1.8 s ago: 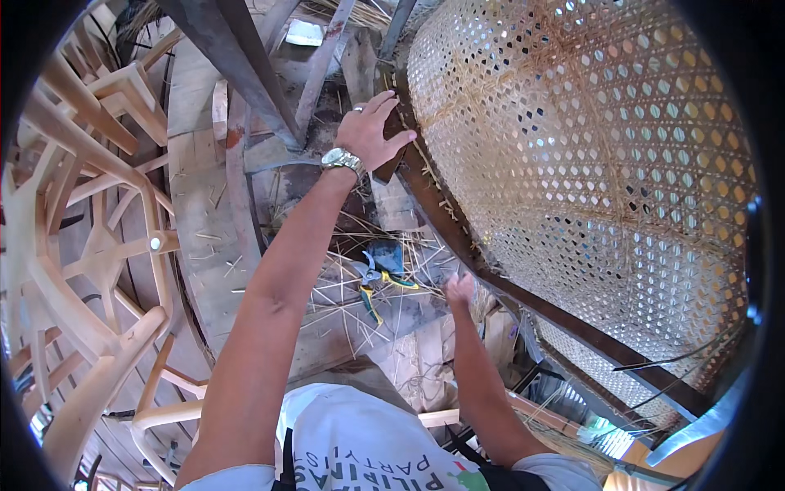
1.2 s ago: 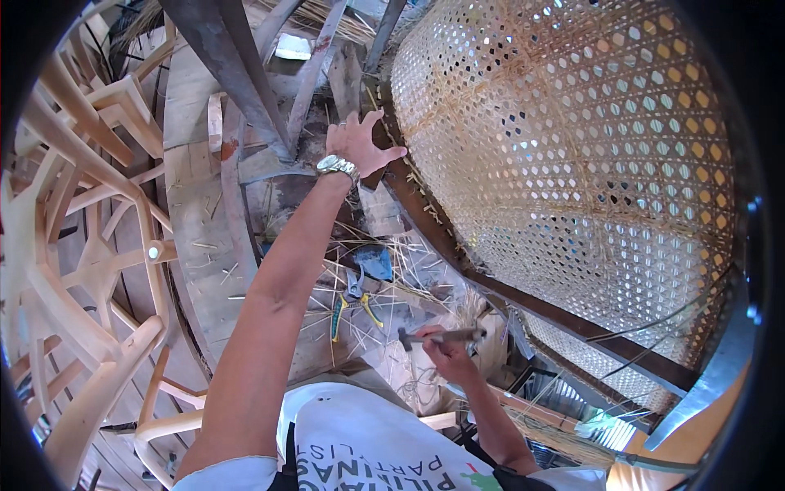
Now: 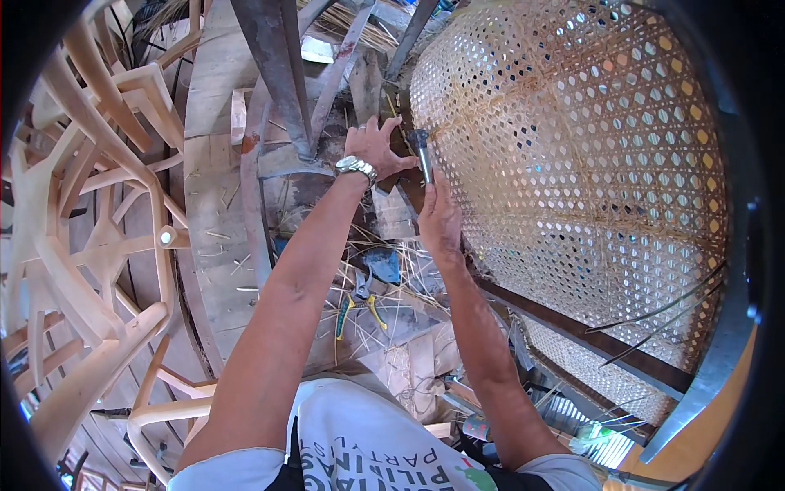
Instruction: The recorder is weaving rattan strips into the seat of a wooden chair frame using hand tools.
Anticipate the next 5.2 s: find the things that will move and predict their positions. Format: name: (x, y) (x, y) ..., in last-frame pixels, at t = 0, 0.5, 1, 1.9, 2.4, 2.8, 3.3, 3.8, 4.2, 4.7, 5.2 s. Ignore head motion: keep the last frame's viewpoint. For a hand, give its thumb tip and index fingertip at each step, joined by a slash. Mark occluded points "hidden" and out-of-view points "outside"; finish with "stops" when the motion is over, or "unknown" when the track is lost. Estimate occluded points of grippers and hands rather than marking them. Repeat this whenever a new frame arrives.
small metal hammer: (426, 160) (420, 159) (387, 255) (385, 244) stops
yellow and green pruning shears: (358, 302) (358, 302) (358, 302) (396, 282) (404, 186) (411, 178) (392, 240) (471, 293) (476, 299) (463, 268) (442, 199)
short rattan offcut: hidden hidden hidden hidden hidden hidden hidden hidden hidden (445, 179) (412, 160)
left hand: (396, 168)/(374, 121) (388, 166)/(367, 118) (400, 128)/(367, 104) (372, 107)/(366, 106) (368, 107)/(364, 106) (368, 109)/(364, 110) (334, 105)/(314, 97) (404, 167)/(405, 160) (431, 195)/(422, 175) (425, 178)/(423, 175) (382, 164)/(381, 163)
right hand: (406, 191)/(413, 172) (404, 186)/(406, 172) (377, 279)/(384, 270) (369, 314)/(369, 284) (373, 184)/(370, 187) (380, 175)/(380, 181) (361, 255)/(360, 248) (446, 314)/(439, 285) (448, 319)/(443, 294) (437, 277)/(426, 267) (412, 193)/(405, 204)

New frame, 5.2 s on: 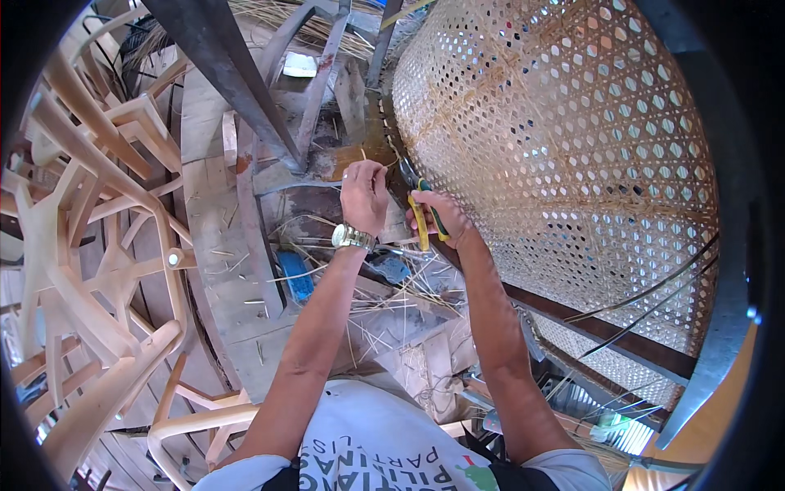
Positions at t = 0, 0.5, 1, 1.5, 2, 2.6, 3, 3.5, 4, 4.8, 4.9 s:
yellow and green pruning shears: (420, 200) (415, 195) (414, 193) (426, 343) (441, 409) (419, 399) (357, 326) (364, 315) stops
blue sponge pad: (391, 269) (391, 269) (391, 269) (391, 269) (391, 269) (391, 269) (391, 269) (393, 263) (480, 368) (494, 275) (483, 271)
short rattan offcut: (388, 166) (363, 168) (355, 164) hidden hidden hidden hidden hidden hidden hidden hidden
left hand: (359, 174)/(357, 172) (351, 188)/(350, 185) (340, 184)/(338, 182) (281, 259)/(270, 252) (447, 328)/(438, 316) (424, 397)/(416, 389) (300, 408)/(297, 403) (384, 388)/(377, 379) (502, 330)/(502, 314) (491, 323)/(488, 320) (486, 324)/(483, 321)
right hand: (392, 197)/(388, 209) (382, 189)/(382, 199) (378, 195)/(383, 200) (398, 356)/(397, 349) (427, 423)/(431, 412) (416, 432)/(422, 410) (357, 359)/(373, 327) (401, 288)/(419, 266) (491, 390)/(486, 380) (507, 313)/(513, 297) (496, 315)/(499, 298)

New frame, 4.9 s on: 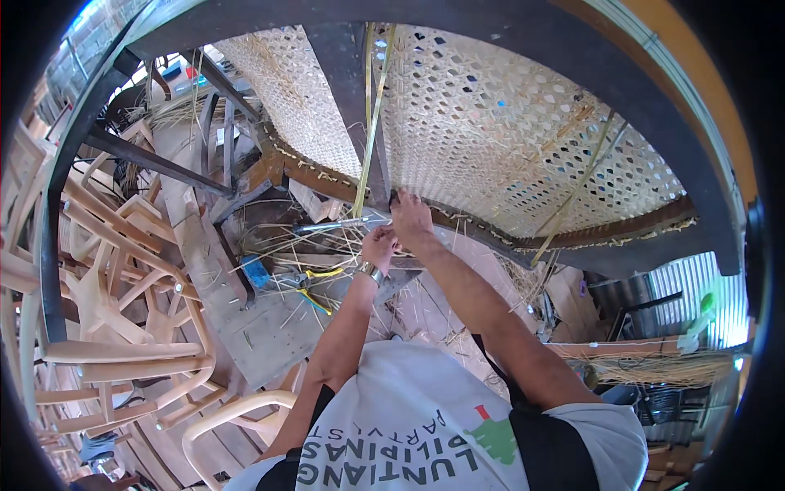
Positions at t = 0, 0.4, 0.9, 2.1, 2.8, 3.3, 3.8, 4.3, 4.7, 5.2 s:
blue sponge pad: (396, 200) (408, 223) (296, 262) (415, 200) (420, 254) (411, 251) (376, 287) (321, 229) (335, 239) (335, 239)
left hand: (374, 233)/(372, 232) (351, 251)/(350, 248) (247, 279)/(225, 279) (387, 218)/(391, 220) (378, 223)/(381, 231) (353, 215)/(370, 220) (338, 284)/(328, 277) outside unknown
right hand: (375, 218)/(374, 203) (383, 262)/(381, 245) (302, 281)/(305, 262) (400, 213)/(401, 191) (405, 260)/(398, 242) (373, 252)/(371, 239) (359, 291)/(358, 272) (301, 283)/(311, 256) (311, 287)/(317, 261) (295, 314)/(294, 289)

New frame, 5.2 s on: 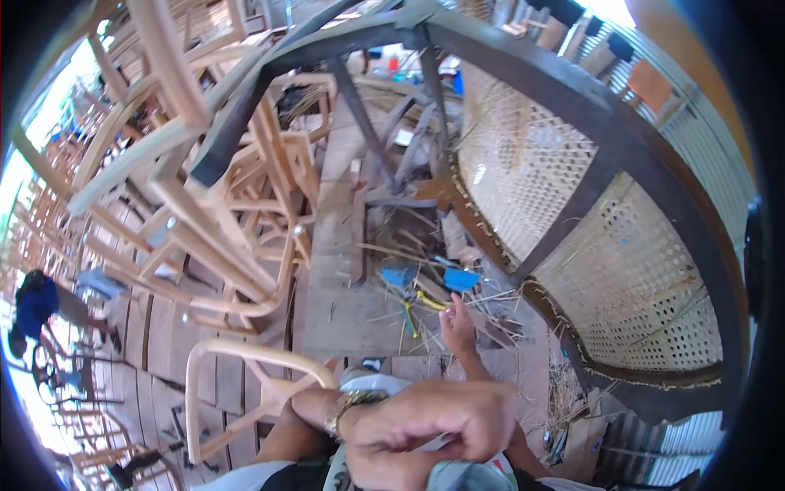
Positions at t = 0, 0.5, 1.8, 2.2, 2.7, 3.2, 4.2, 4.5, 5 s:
left hand: (431, 474)/(464, 461) outside (472, 300)/(466, 304) (512, 287)/(513, 287) (513, 289)/(512, 292) (515, 291)/(512, 289) (513, 282)/(514, 283) (516, 280)/(513, 280) (520, 282)/(517, 277)
right hand: (419, 315)/(430, 297) (387, 337)/(395, 317) (505, 283)/(508, 293) (516, 286)/(516, 288) (522, 284)/(525, 287) (522, 284)/(520, 283) (531, 276)/(524, 275) (544, 280)/(531, 274) (527, 278)/(523, 282)

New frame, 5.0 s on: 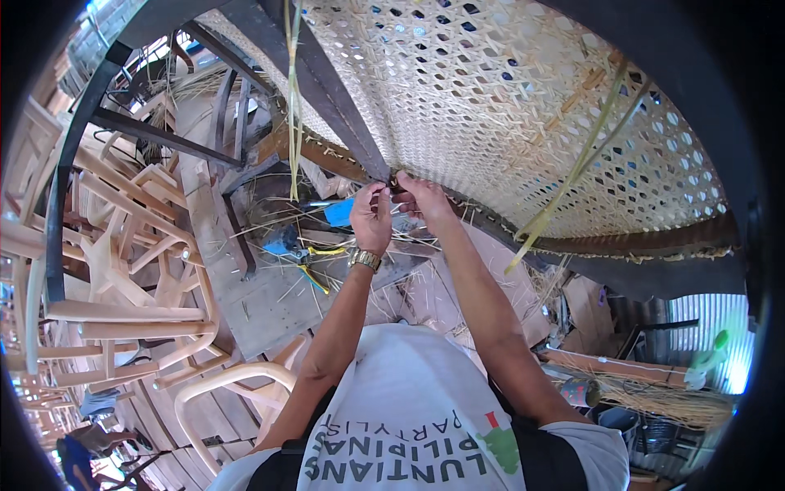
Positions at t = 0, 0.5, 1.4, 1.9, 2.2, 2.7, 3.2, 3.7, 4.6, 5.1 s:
thin rattan binding strip: (391, 185) (405, 186) (428, 187) (400, 182) (402, 179) (395, 186) hidden hidden (416, 173) (395, 187)
left hand: (363, 194)/(359, 189) (398, 183)/(392, 181) (398, 206)/(401, 190) (382, 197)/(387, 184) (376, 201)/(377, 186) (388, 207)/(375, 189) (390, 225)/(378, 202) (386, 227)/(373, 205) (393, 205)/(384, 188) (375, 205)/(372, 198)
right hand: (377, 183)/(376, 189) (387, 195)/(392, 185) (399, 183)/(400, 180) (379, 186)/(383, 181) (374, 186)/(383, 177) (372, 194)/(378, 186) (367, 196)/(368, 185) (368, 206)/(371, 196) (394, 180)/(396, 174) (379, 198)/(381, 200)

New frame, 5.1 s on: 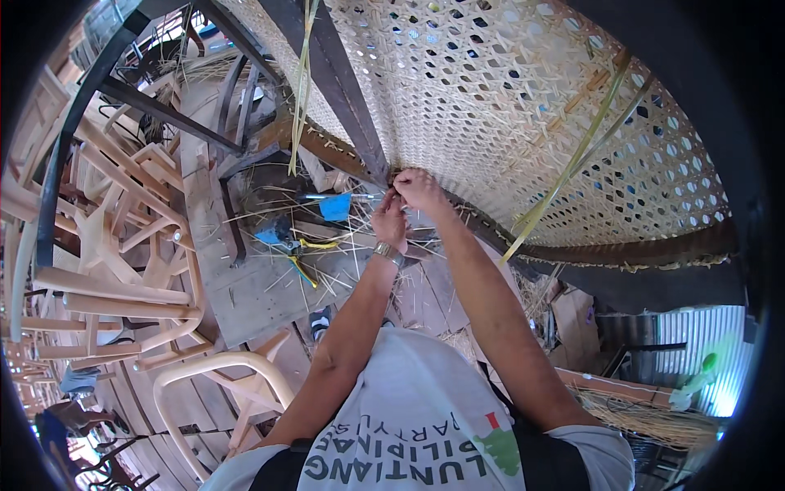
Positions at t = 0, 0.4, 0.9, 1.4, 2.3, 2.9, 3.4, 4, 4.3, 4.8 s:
thin rattan binding strip: (394, 183) (406, 181) (398, 191) (417, 190) (411, 173) (406, 186) (413, 184) (408, 174) (402, 180) (418, 180)
left hand: (372, 199)/(370, 192) (372, 197)/(370, 187) (379, 196)/(374, 197) (383, 196)/(371, 205) (372, 145)/(366, 155) (362, 166)/(374, 157) (372, 162)/(381, 157) (363, 157)/(367, 155) (362, 158)/(370, 157) (355, 158)/(354, 152)
right hand: (376, 193)/(378, 195) (375, 187)/(377, 187) (384, 194)/(386, 195) (395, 194)/(404, 192) (392, 159)/(396, 165) (397, 184)/(401, 189) (399, 180)/(399, 182) (394, 176)/(395, 166) (383, 175)/(378, 178) (404, 167)/(405, 175)

